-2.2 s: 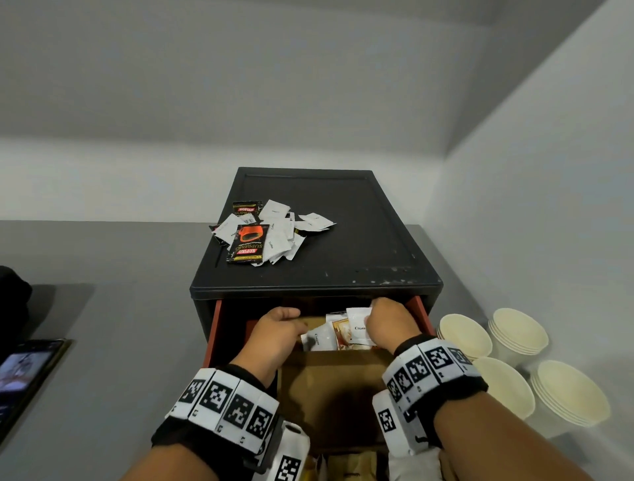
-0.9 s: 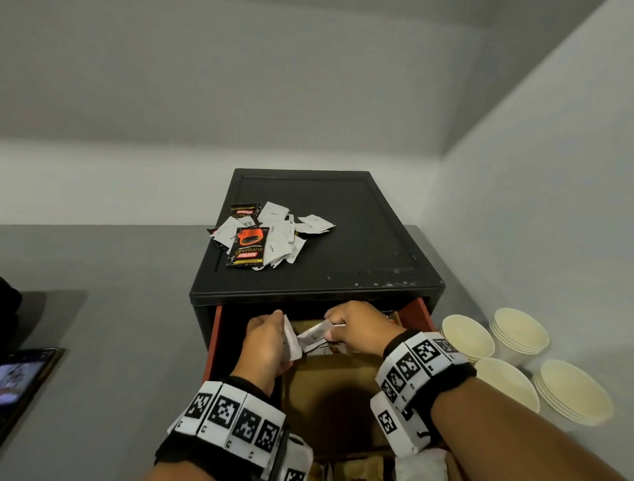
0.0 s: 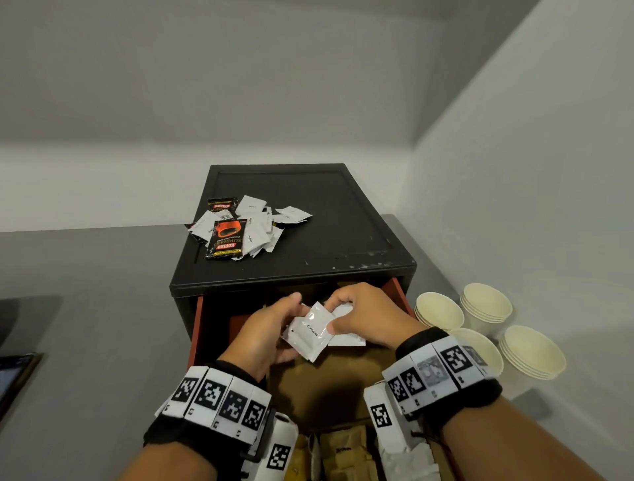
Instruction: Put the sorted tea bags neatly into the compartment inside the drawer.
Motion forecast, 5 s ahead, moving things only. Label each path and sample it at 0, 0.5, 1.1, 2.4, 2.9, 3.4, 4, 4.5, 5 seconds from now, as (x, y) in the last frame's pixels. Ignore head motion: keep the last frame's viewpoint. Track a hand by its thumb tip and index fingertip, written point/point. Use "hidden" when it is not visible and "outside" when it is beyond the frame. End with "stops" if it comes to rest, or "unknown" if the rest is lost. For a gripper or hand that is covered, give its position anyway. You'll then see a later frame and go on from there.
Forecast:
stack of white sachets: (310, 332) (293, 327) (291, 319) (275, 317) (298, 315) (296, 322) (303, 321) (298, 317) (298, 322)
left hand: (300, 301)/(313, 315) (291, 322)/(293, 311) (286, 316)/(286, 303) (268, 318)/(249, 295) (288, 310)/(288, 308) (286, 317)/(292, 301) (290, 312)/(298, 309) (288, 295)/(301, 301) (284, 302)/(302, 304)
right hand: (325, 327)/(319, 311) (340, 315)/(322, 284) (313, 303)/(309, 315) (319, 306)/(313, 305) (318, 298)/(310, 307) (302, 315)/(299, 315) (310, 323)/(311, 326) (304, 319)/(309, 316) (291, 323)/(297, 316)

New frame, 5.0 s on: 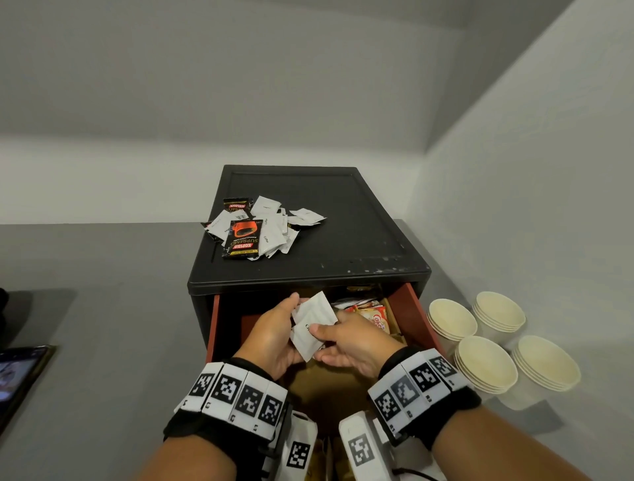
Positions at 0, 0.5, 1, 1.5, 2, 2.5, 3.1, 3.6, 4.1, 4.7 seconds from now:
stack of white sachets: (312, 324) (317, 339) (302, 368) (304, 377) (310, 391) (321, 397) stops
red and cream creamer packets: (372, 317) (372, 317) (372, 317) (372, 317) (372, 317) (372, 317) (334, 315) (326, 319) (327, 323) (335, 337)
left hand: (299, 304)/(318, 307) (298, 340)/(316, 315) (283, 331)/(293, 341) (286, 327)/(288, 349) (291, 324)/(287, 346) (293, 328)/(285, 340) (326, 324)/(310, 299) (312, 327)/(308, 318) (312, 330)/(309, 321) (318, 339)/(315, 333)
right hand: (306, 325)/(311, 318) (310, 337)/(305, 322) (298, 359)/(296, 339) (302, 369)/(308, 328) (315, 390)/(314, 395) (328, 361)/(325, 373) (341, 314)/(330, 315) (366, 316)/(365, 307) (357, 316)/(359, 317) (361, 314)/(364, 316)

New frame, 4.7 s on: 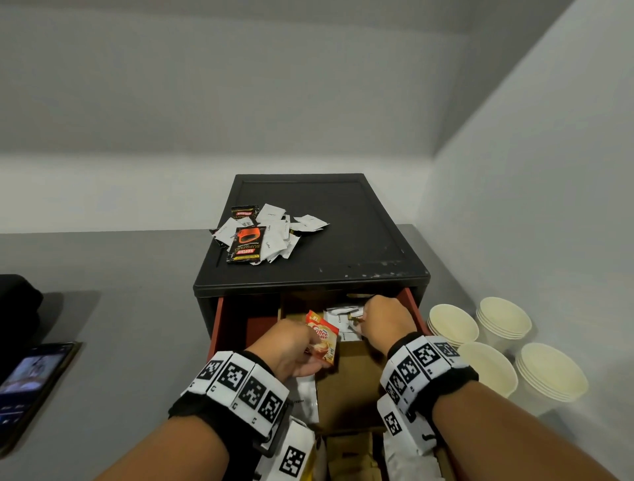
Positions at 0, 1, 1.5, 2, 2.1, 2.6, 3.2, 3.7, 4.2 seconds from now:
red and cream creamer packets: (322, 337) (304, 334) (307, 337) (304, 342) (308, 342) (306, 332) (301, 334) (317, 328) (307, 333)
gold and orange foil packet: hidden hidden (354, 315) (341, 317) (343, 317) (313, 333) hidden hidden hidden
left hand: (316, 341)/(314, 335) (308, 338)/(305, 334) (310, 340)/(319, 333) (314, 314)/(327, 332) (316, 308)/(333, 332) (294, 287)/(339, 319) (298, 296)/(310, 306) (333, 306)/(329, 299) (315, 301)/(329, 312)
right hand: (360, 317)/(363, 319) (354, 327)/(354, 323) (365, 308)/(362, 297) (357, 298)/(355, 303) (360, 298)/(356, 301) (325, 338)/(323, 337) (329, 324)/(319, 321) (339, 320)/(346, 314) (353, 326)/(330, 310)

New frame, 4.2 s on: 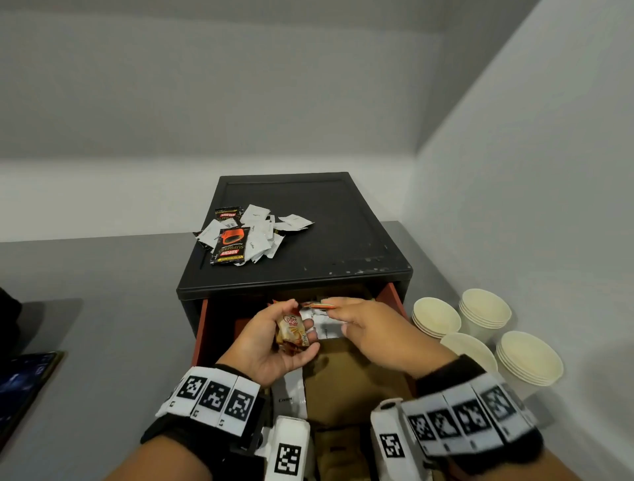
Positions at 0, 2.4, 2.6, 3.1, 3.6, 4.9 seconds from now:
red and cream creamer packets: (291, 331) (380, 368) (390, 385) (387, 388) (386, 385) (370, 372)
large bunch of white sachets: (325, 323) (325, 323) (325, 323) (325, 323) (325, 323) (358, 324)
left hand: (300, 299)/(313, 310) (376, 373)/(382, 370) (386, 365)/(395, 364) (387, 352)/(394, 360) (381, 339)/(399, 355) (345, 307)/(333, 306)
right hand: (336, 322)/(314, 308) (409, 380)/(400, 339) (406, 377)/(402, 336) (406, 382)/(394, 345) (397, 378)/(390, 343) (384, 310)/(382, 304)

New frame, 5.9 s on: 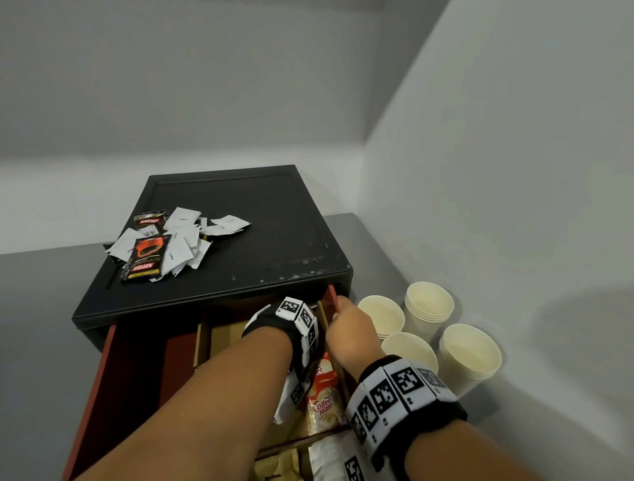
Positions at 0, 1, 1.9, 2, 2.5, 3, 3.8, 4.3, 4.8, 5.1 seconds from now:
large bunch of white sachets: hidden (308, 331) (137, 348) (126, 350) (116, 351) stops
small bunch of white sachets: hidden hidden (252, 341) (252, 341) (290, 327) (280, 322) (280, 328) (283, 330) (275, 330) (243, 341)
left hand: (309, 347)/(321, 318) (299, 341)/(312, 325) (155, 334)/(158, 302) (143, 336)/(150, 308) (139, 339)/(146, 323) (136, 338)/(142, 320) (136, 340)/(145, 323) stops
right hand: (333, 319)/(329, 306) (328, 312)/(329, 303) (283, 325)/(286, 321) (289, 325)/(293, 322) (304, 322)/(308, 319) (286, 307)/(295, 308) (285, 300)/(289, 306) (294, 310)/(296, 311) (283, 330)/(288, 323) (253, 327)/(252, 334)

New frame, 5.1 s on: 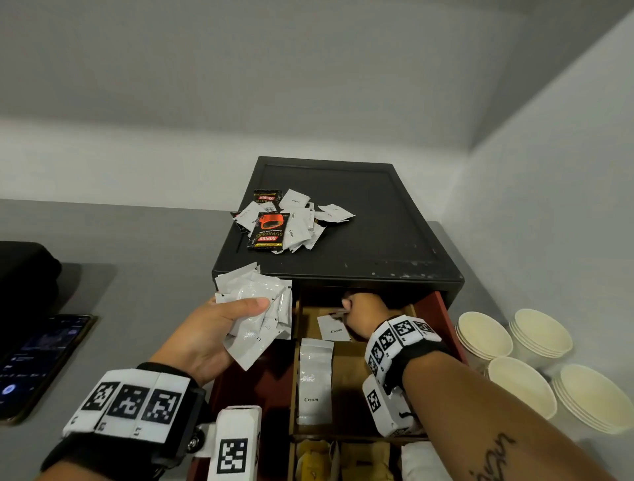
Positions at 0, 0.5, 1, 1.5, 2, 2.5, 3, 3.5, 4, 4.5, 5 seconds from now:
small bunch of white sachets: (335, 325) (327, 324) (315, 318) (331, 337) (320, 394) (315, 410) (322, 409) (315, 405) (314, 392) (313, 388) (312, 376)
right hand: (345, 314)/(343, 320) (340, 307)/(349, 320) (319, 311)/(327, 313) (337, 342)/(337, 333) (324, 406)/(333, 399) (300, 421)/(324, 423) (331, 413)/(347, 407) (308, 425)/(323, 399) (321, 403)/(330, 382) (312, 410)/(320, 371) (314, 394)/(325, 371)

